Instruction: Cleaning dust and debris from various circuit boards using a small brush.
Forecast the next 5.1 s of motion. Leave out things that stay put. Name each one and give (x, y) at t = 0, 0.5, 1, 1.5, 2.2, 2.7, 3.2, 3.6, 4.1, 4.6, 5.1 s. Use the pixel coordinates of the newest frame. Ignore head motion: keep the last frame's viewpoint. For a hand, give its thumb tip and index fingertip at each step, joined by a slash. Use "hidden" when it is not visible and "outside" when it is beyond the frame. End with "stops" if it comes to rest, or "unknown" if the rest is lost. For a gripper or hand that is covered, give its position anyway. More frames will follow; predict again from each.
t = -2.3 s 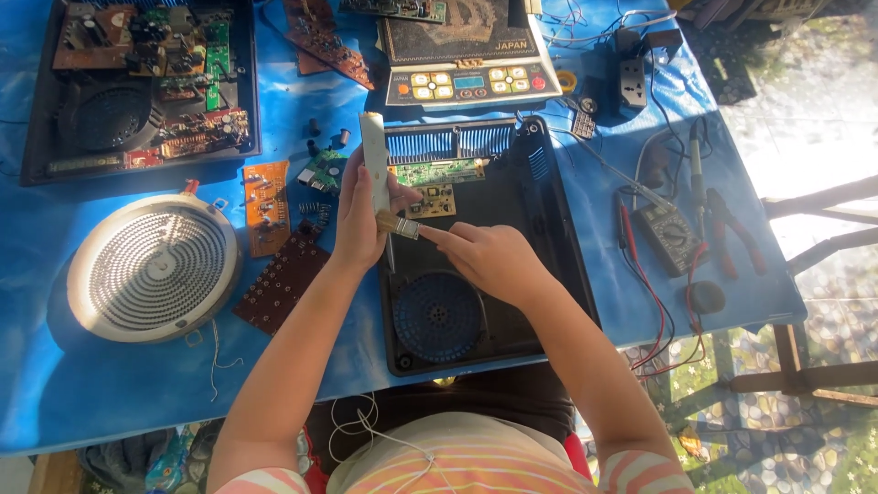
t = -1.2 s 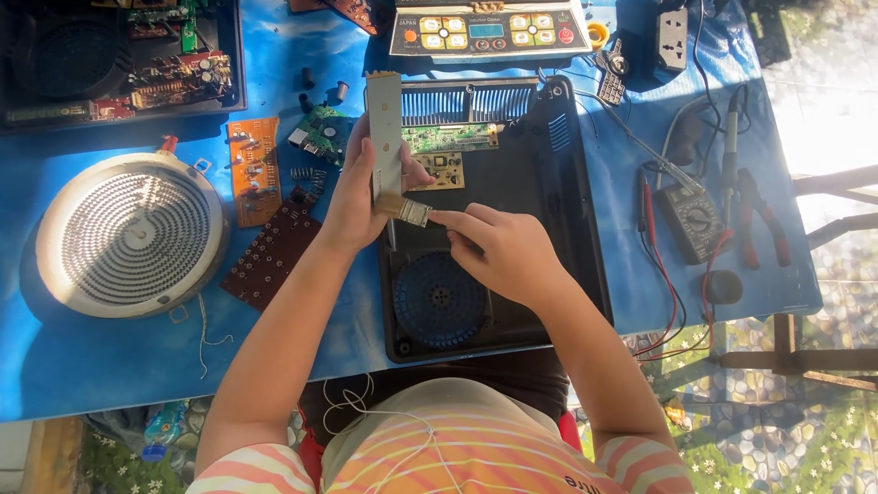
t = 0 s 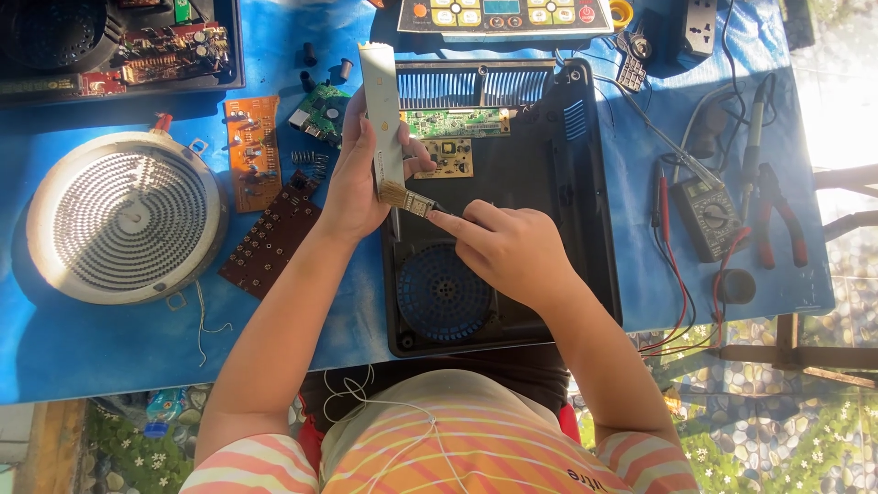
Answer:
small paintbrush with black handle: (420, 206) (417, 205) (426, 202) (425, 201) (426, 199) (411, 204) (430, 183) (418, 204) (452, 149) (412, 215) (407, 185)
long green circuit board with white back: (383, 121) (382, 121) (378, 116) (381, 114) (385, 117) (388, 118) (387, 118) (397, 126) (411, 135) (388, 130) (377, 122)
left hand: (369, 125)/(378, 81) (367, 127)/(378, 81) (374, 123)/(372, 81) (383, 128)/(374, 82) (381, 129)/(378, 84) (372, 127)/(385, 83) (368, 130)/(376, 86) (376, 131)/(397, 89) (376, 143)/(414, 98) (345, 135)/(388, 87) (338, 123)/(380, 85)
right hand: (457, 232)/(434, 216) (456, 232)/(430, 214) (463, 225)/(438, 212) (460, 228)/(437, 209) (460, 223)/(439, 210) (447, 232)/(426, 209) (458, 215)/(444, 190) (451, 223)/(437, 203) (515, 158)/(467, 153) (470, 233)/(433, 217) (471, 204)/(426, 185)

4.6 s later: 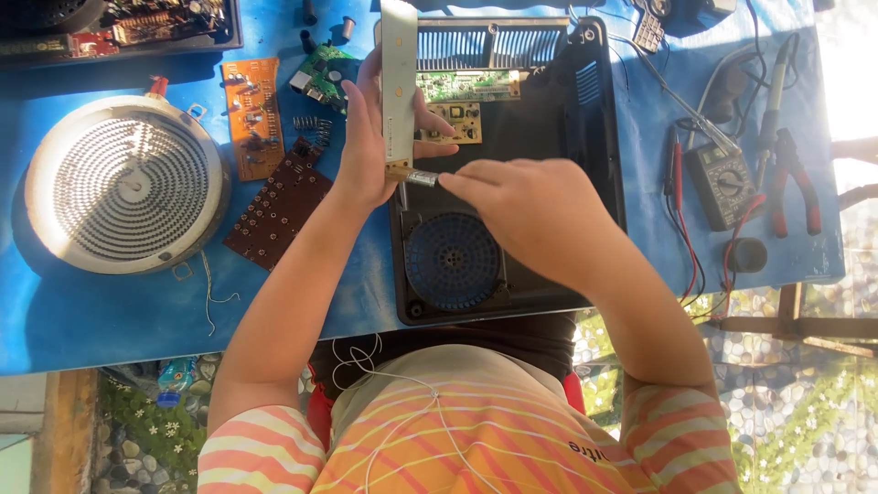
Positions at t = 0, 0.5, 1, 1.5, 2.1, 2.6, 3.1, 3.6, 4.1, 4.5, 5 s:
small paintbrush with black handle: (424, 178) (419, 146) (454, 34) (443, 162) (425, 173) (446, 118) (458, 116) (430, 140) (461, 112) (418, 167) (474, 55)
long green circuit board with white back: (398, 88) (386, 79) (414, 86) (400, 83) (409, 88) (405, 81) (417, 85) (394, 80) (407, 86) (392, 80) (429, 95)
left hand: (354, 92)/(396, 42) (346, 79)/(388, 39) (372, 92)/(417, 49) (375, 86)/(395, 38) (388, 85)/(411, 50) (394, 90)/(395, 46) (402, 94)/(414, 49) (373, 77)/(386, 35) (382, 84)/(403, 42) (367, 79)/(383, 38) (413, 97)/(431, 61)
right hand: (484, 197)/(446, 180) (485, 166)/(438, 146) (510, 95)/(478, 51) (504, 183)/(466, 163) (488, 184)/(446, 171) (506, 158)/(466, 128) (522, 149)/(476, 124) (492, 166)/(455, 168) (516, 150)/(471, 143) (490, 192)/(464, 212) (503, 127)/(482, 85)

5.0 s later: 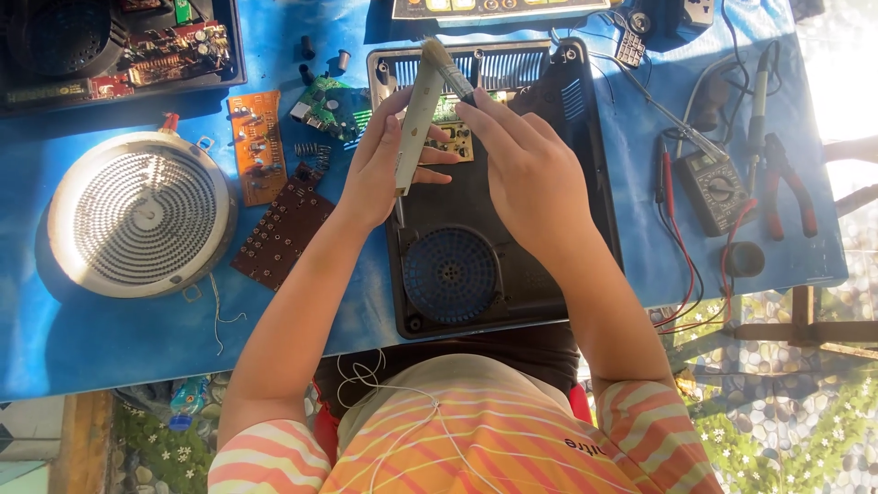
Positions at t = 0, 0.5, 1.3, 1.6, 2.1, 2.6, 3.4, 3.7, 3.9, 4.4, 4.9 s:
small paintbrush with black handle: (457, 81) (423, 198) (461, 102) (444, 103) (424, 167) (429, 191) (437, 219) (422, 195) (446, 213) (493, 146) (460, 178)
long green circuit board with white back: (418, 119) (386, 108) (409, 133) (414, 143) (389, 151) (394, 156) (389, 151) (389, 151) (389, 152) (401, 159) (417, 172)
left hand: (403, 121)/(420, 88) (365, 101)/(383, 75) (415, 132)/(414, 110) (412, 127)/(409, 81) (365, 115)/(379, 62) (378, 122)/(391, 71) (370, 117)/(378, 66) (365, 113)/(377, 67) (359, 113)/(374, 69) (369, 116)/(393, 80) (401, 122)/(418, 93)
right hand: (489, 146)/(465, 108) (482, 204)/(439, 183) (501, 141)/(483, 109) (494, 142)/(463, 112) (476, 196)/(435, 171) (481, 209)/(438, 197) (486, 220)/(448, 215) (472, 213)/(433, 201) (503, 218)/(461, 209) (497, 166)/(530, 190) (461, 190)/(466, 180)

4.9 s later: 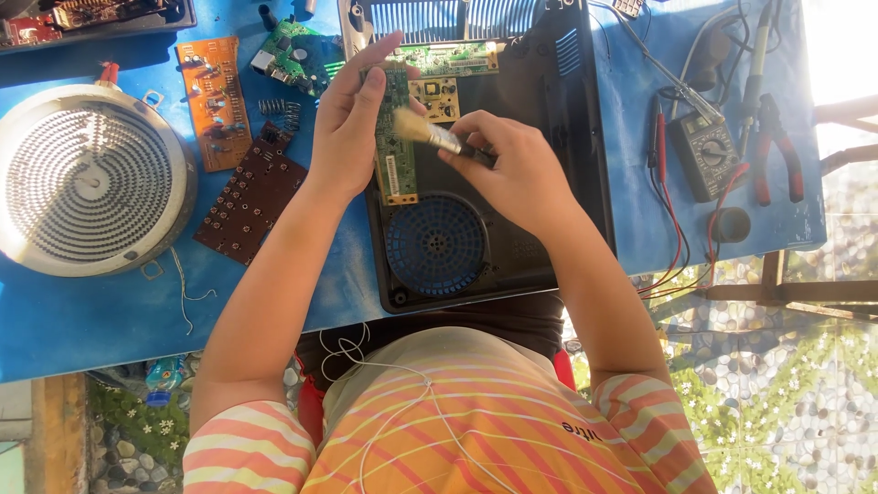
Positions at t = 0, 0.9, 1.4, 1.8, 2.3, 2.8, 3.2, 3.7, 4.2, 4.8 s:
small paintbrush with black handle: (444, 140) (583, 88) (498, 148) (484, 159) (471, 168) (470, 170) (470, 170) (470, 170) (469, 170) (493, 151)
long green circuit board with white back: (397, 133) (514, 92) (487, 129) (476, 132) stops
left hand: (377, 74)/(396, 39) (403, 88)/(411, 63) (433, 158)/(463, 121) (439, 162)/(455, 141) (436, 157)/(455, 106) (444, 162)/(465, 115) stops
right hand: (445, 154)/(451, 143) (552, 121)/(561, 113) (504, 171)/(510, 163) (495, 180)/(499, 185) (492, 186)/(485, 164) (492, 188)/(478, 161) (492, 188)/(477, 160) (490, 188)/(476, 160) (491, 189)/(476, 161) (511, 175)/(498, 141)

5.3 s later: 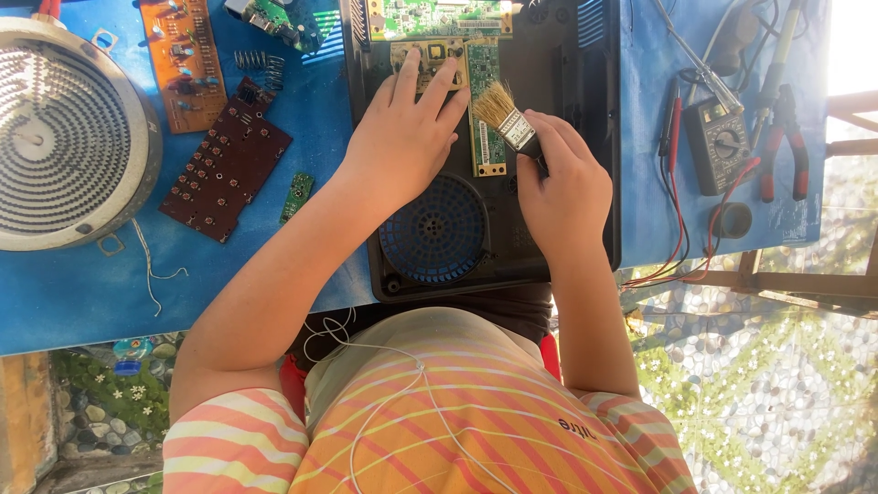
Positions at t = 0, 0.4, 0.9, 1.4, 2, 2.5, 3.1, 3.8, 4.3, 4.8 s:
square green circuit board with ports: (272, 14) (272, 14) (272, 14) (272, 14) (271, 18) (282, 11) outside outside outside (272, 28)
left hand: (455, 134)/(465, 85) (454, 134)/(464, 85) (454, 133)/(466, 86) outside (258, 1)/(241, 27) (270, 1)/outside outside outside outside outside

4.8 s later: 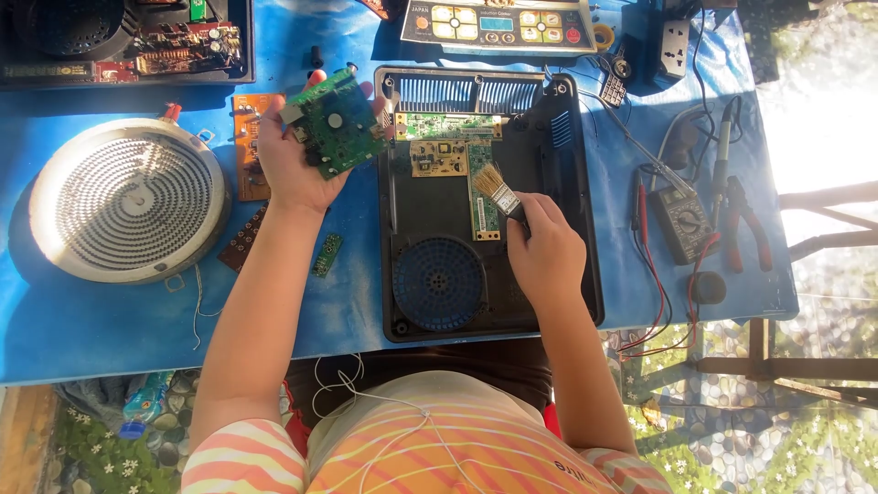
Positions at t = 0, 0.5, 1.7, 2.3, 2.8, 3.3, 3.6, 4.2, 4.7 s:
small paintbrush with black handle: (505, 199) (499, 203) (418, 205) (420, 208) (419, 217) (441, 202) (459, 202) (464, 172) (459, 201)
square green circuit board with ports: (333, 125) (391, 162) (409, 162) (396, 154) (391, 154) (397, 159) (404, 162) (416, 170) (416, 166)
left hand: (284, 97)/(322, 79) (352, 113)/(399, 94) (364, 126)/(426, 109) (348, 122)/(403, 101) (343, 127)/(393, 103) (352, 124)/(404, 106) (365, 127)/(421, 112) (379, 130)/(430, 123) (385, 140)/(426, 111)
right hand: (513, 219)/(515, 198) (508, 222)/(506, 199) (456, 238)/(434, 207) (463, 237)/(434, 216) (453, 248)/(436, 220) (474, 227)/(457, 202) (500, 224)/(473, 205) (496, 209)/(483, 176) (494, 222)/(475, 197)

